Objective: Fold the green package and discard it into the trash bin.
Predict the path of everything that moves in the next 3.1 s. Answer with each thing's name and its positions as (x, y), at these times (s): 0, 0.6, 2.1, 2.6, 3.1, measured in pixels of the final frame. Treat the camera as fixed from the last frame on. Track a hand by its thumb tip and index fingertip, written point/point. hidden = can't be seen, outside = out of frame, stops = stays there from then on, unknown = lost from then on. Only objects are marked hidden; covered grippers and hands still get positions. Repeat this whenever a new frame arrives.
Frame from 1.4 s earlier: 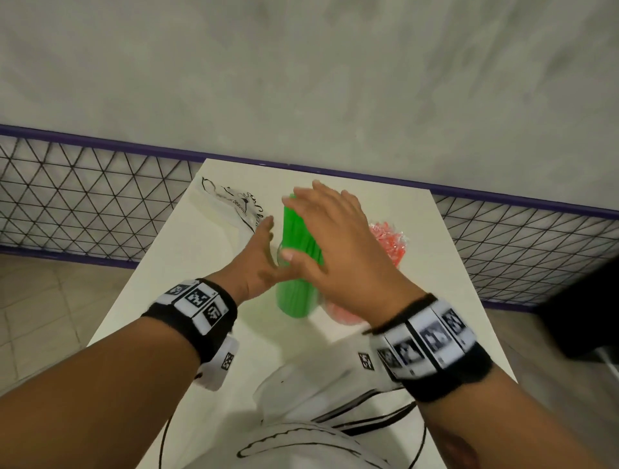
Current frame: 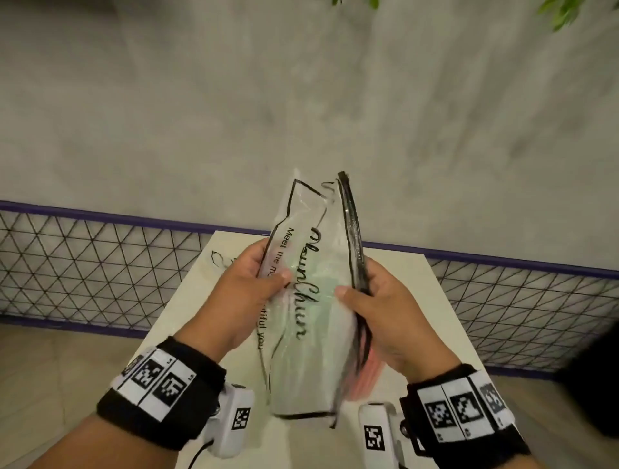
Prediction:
frosted plastic bag with black zipper: (309, 300) (309, 317) hidden hidden hidden
left hand: (290, 273)/(294, 249) (301, 324)/(289, 268) unknown
right hand: (337, 288)/(333, 258) (351, 252)/(353, 241) unknown

